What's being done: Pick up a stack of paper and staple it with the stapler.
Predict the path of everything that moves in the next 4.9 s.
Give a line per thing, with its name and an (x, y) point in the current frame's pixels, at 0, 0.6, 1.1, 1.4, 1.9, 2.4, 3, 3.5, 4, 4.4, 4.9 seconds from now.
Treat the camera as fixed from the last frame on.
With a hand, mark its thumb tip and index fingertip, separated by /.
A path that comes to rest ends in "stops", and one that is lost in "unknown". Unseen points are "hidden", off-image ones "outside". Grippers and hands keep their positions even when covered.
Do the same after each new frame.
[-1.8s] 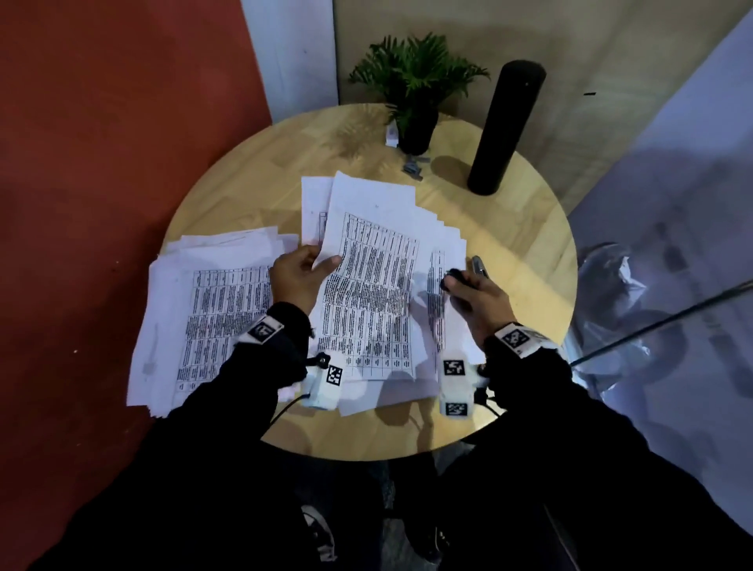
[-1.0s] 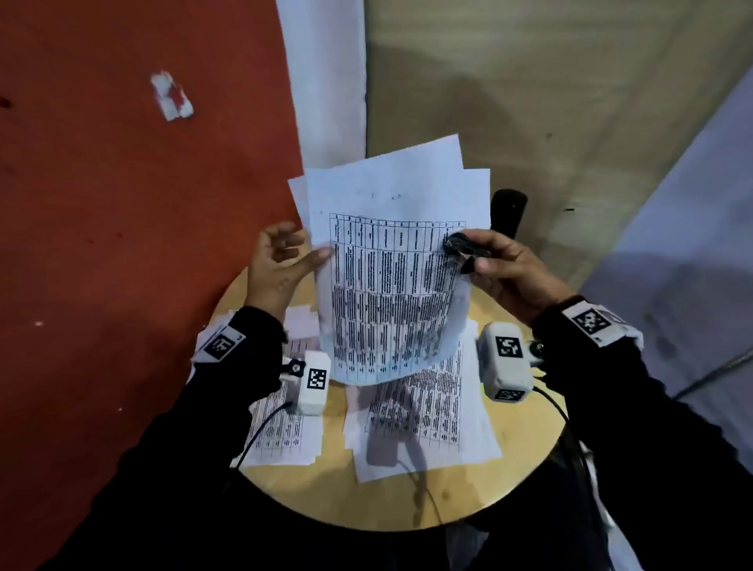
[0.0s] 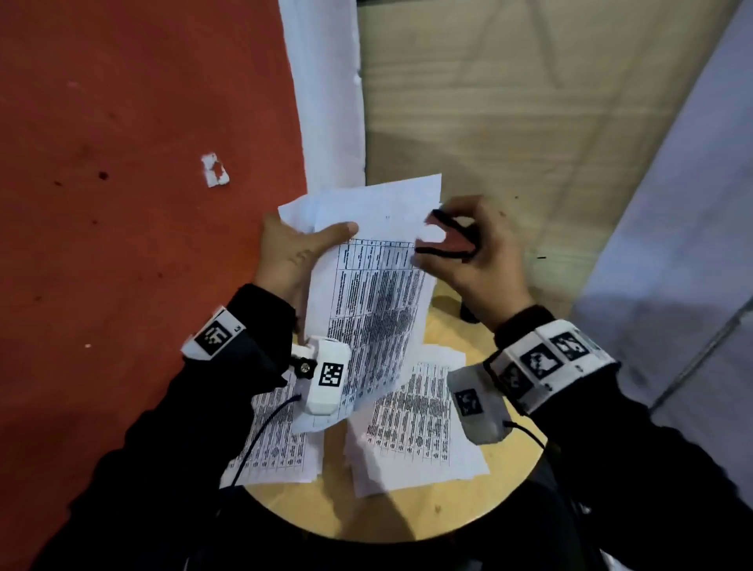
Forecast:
printed paper sheets: (367, 304) (378, 324) (366, 321) (368, 320) (370, 331) (386, 329) (380, 304) (380, 309) (360, 319) (356, 297) (373, 295)
black staple remover: (452, 237) (388, 228) (377, 234) (378, 233) (388, 230) (403, 212) (414, 212) (415, 222) (418, 230) (410, 225) (407, 210)
left hand: (353, 231)/(318, 214) (375, 210)/(345, 192) (375, 208)/(337, 227) (370, 201)/(331, 231) (364, 229)/(352, 217) (369, 210)/(366, 192) (387, 194)/(354, 189) (375, 210)/(348, 184) (364, 220)/(343, 197) (358, 220)/(314, 169) (378, 217)/(340, 225)
right hand: (414, 254)/(439, 214) (373, 238)/(359, 199) (368, 239)/(356, 207) (362, 234)/(360, 210) (368, 235)/(366, 213) (365, 229)/(375, 192) (369, 224)/(386, 196) (379, 235)/(395, 209) (394, 261)/(396, 217) (389, 266)/(384, 220) (383, 240)/(383, 191)

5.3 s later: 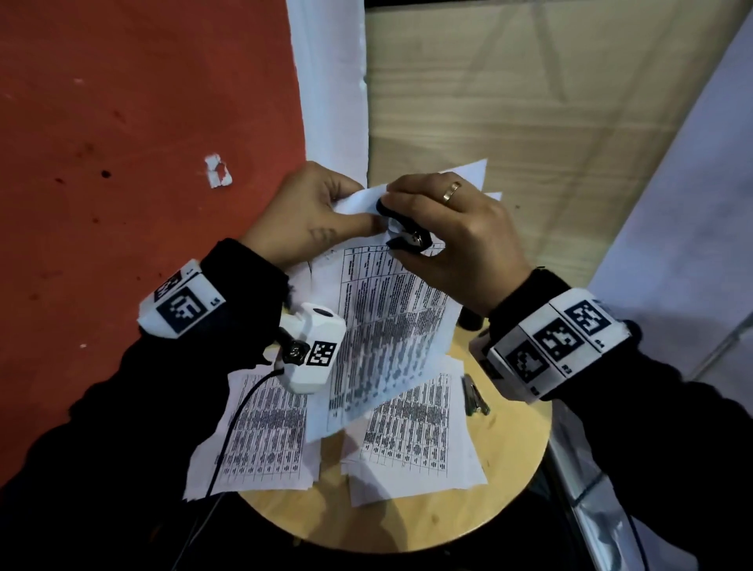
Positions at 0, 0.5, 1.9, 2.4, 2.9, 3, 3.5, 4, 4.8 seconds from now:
printed paper sheets: (382, 316) (384, 318) (368, 345) (360, 344) (349, 328) (350, 331) (363, 347) (362, 333) (364, 311)
black staple remover: (406, 228) (406, 236) (393, 241) (395, 238) (408, 253) (407, 256) (380, 242) (394, 236) (444, 261)
left hand: (405, 222)/(371, 230) (403, 224)/(369, 229) (371, 249)/(376, 236) (376, 249)/(365, 244) (349, 248)/(348, 257) (351, 250)/(350, 259) (376, 262)/(348, 270) (378, 250)/(362, 261) (344, 240)/(331, 245)
right hand: (398, 236)/(387, 200) (390, 236)/(382, 211) (379, 250)/(375, 228) (359, 263)/(367, 217) (393, 240)/(394, 229) (395, 237)/(399, 246) (369, 258)/(377, 219) (374, 265)/(390, 229) (429, 271)/(443, 248)

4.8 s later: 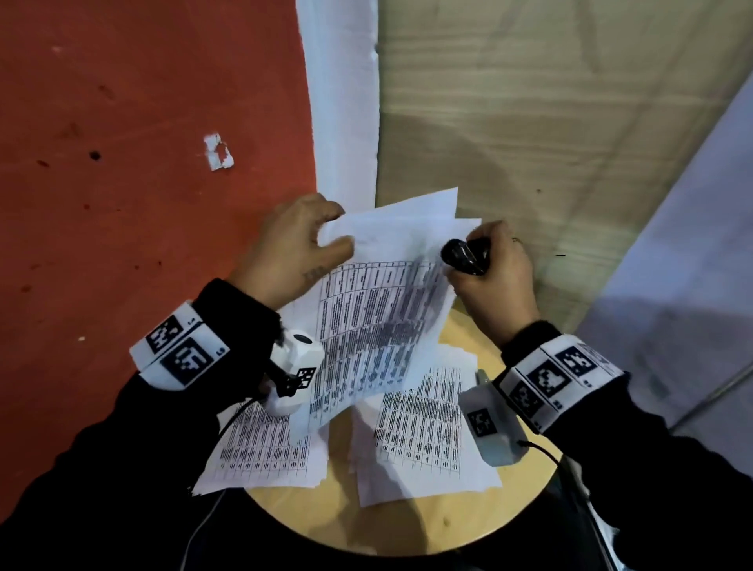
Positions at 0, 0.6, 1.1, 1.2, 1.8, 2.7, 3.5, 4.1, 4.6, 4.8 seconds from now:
printed paper sheets: (376, 312) (353, 281) (353, 266) (341, 262) (263, 365) (256, 445) stops
printed paper sheets: (419, 421) (419, 421) (419, 421) (419, 421) (419, 421) (419, 421) (423, 411) (420, 410) (416, 351) (420, 318)
black staple remover: (466, 255) (460, 229) (461, 194) (448, 197) (424, 394) (440, 447) (439, 445) (439, 444) (479, 361) (487, 305)
left hand: (354, 234)/(339, 238) (323, 213)/(321, 220) (273, 224)/(236, 191) (268, 285)/(226, 251) (246, 381)/(232, 385) (388, 394)/(373, 384) (399, 376)/(369, 374) (394, 377)/(376, 374) (378, 343)/(375, 334) (373, 320)/(373, 308)
right hand: (449, 267)/(464, 241) (429, 248)/(458, 219) (429, 221)/(453, 201) (416, 224)/(443, 207) (404, 400)/(415, 399) (440, 421)/(434, 435) (442, 424)/(441, 433) (441, 426)/(441, 434) (462, 355)/(472, 362) (469, 295)/(472, 299)

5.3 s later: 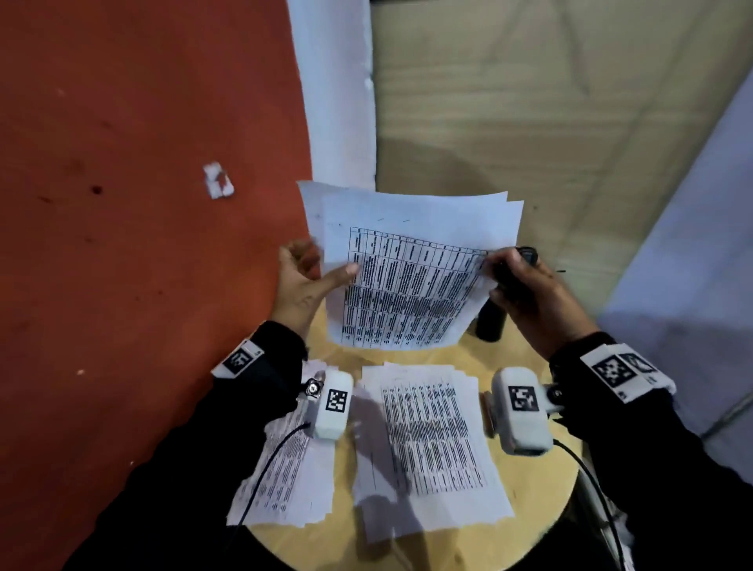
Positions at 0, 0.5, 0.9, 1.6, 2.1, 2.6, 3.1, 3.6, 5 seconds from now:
printed paper sheets: (412, 277) (409, 294) (394, 313) (403, 348) (398, 357) (403, 358) (396, 356) (417, 315) (380, 297)
black staple remover: (512, 277) (529, 267) (558, 239) (436, 231) (411, 234) (416, 235) (413, 244) (434, 229) (420, 238)
left hand: (358, 270)/(320, 245) (383, 240)/(334, 172) (376, 239)/(355, 223) (385, 221)/(368, 199) (394, 226)/(370, 207) (397, 233)/(377, 205) (394, 241)/(390, 207) (397, 231)/(385, 211) (386, 239)/(371, 158)
right hand: (504, 249)/(492, 258) (532, 253)/(504, 249) (537, 213)/(541, 239) (390, 268)/(413, 181) (403, 246)/(386, 203) (408, 247)/(391, 211) (406, 246)/(405, 227) (403, 247)/(409, 213) (403, 276)/(396, 228)

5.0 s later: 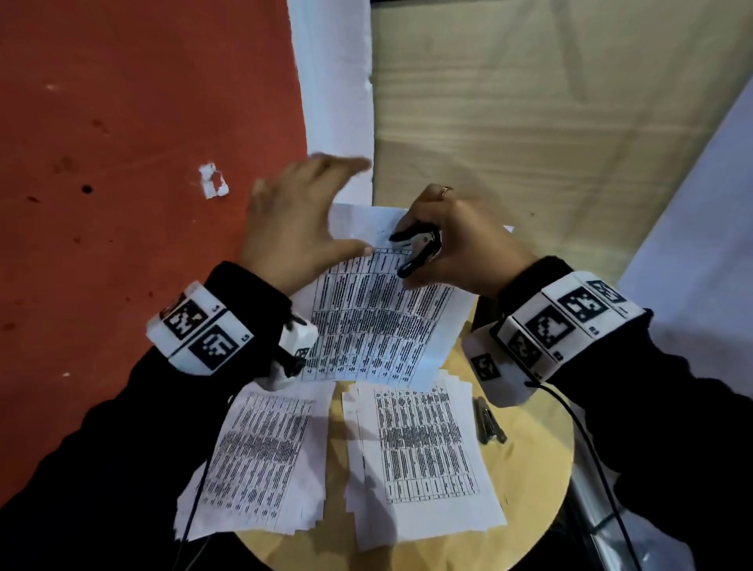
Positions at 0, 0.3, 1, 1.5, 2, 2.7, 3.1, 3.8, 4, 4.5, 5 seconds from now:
printed paper sheets: (376, 308) (387, 309) (401, 351) (396, 361) (394, 352) (392, 358) (387, 346) (405, 361) (401, 355) (387, 333) (382, 339)
black staple remover: (418, 247) (422, 240) (412, 250) (410, 254) (422, 243) (439, 206) (434, 200) (399, 231) (409, 230) (423, 252) (428, 237)
left hand: (383, 248)/(369, 166) (396, 243)/(360, 241) (406, 255)/(388, 247) (407, 268)/(394, 257) (405, 257)/(383, 244) (400, 231)/(392, 235) (408, 215)/(388, 232) (402, 253)/(390, 263) (403, 258)/(389, 273) (385, 246)/(370, 260) (393, 241)/(376, 257)
right hand: (400, 285)/(393, 236) (398, 271)/(400, 221) (407, 251)/(393, 230) (406, 247)/(399, 242) (399, 261)/(401, 218) (394, 226)/(432, 202) (393, 224)/(429, 195) (391, 258)/(385, 258) (392, 264)/(391, 261) (389, 258)/(388, 268) (389, 261)/(408, 255)

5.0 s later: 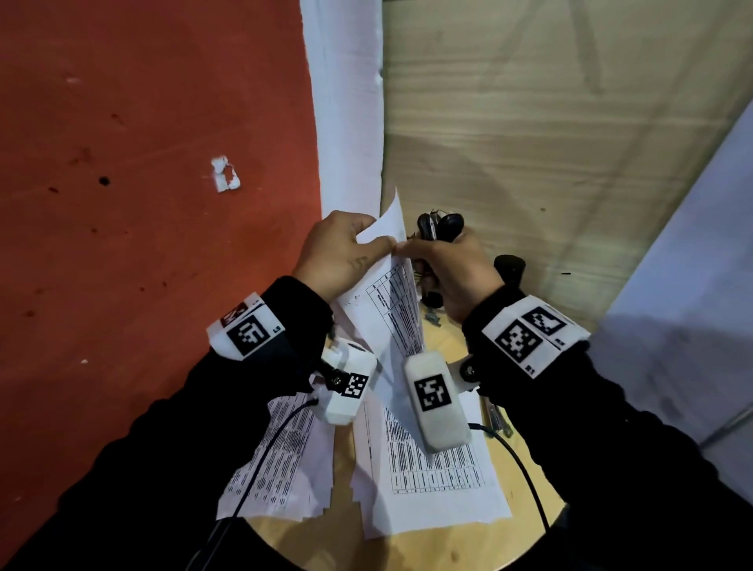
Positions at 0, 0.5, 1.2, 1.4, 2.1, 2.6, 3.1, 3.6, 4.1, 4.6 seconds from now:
printed paper sheets: (392, 330) (403, 345) (394, 336) (394, 336) (409, 326) (381, 312) (343, 326) (309, 366) (274, 435) (266, 427)
black staple remover: (439, 228) (405, 234) (440, 214) (442, 214) (449, 213) (455, 277) (439, 249) (400, 335) (444, 491) (439, 494)
left hand: (404, 232)/(386, 249) (410, 234)/(392, 252) (414, 231)/(395, 242) (421, 236)/(399, 252) (431, 231)/(406, 247) (379, 237)/(363, 249) (336, 261)/(337, 253) (270, 359)/(264, 347) (240, 415)/(219, 401) (388, 405)/(356, 400)
right hand: (399, 252)/(418, 247) (402, 246)/(402, 235) (410, 248)/(431, 237) (413, 248)/(427, 243) (417, 233)/(418, 227) (452, 286)/(454, 277) (403, 268)/(418, 261) (378, 341)/(388, 342) (444, 494)/(441, 474) (441, 496)/(435, 463)

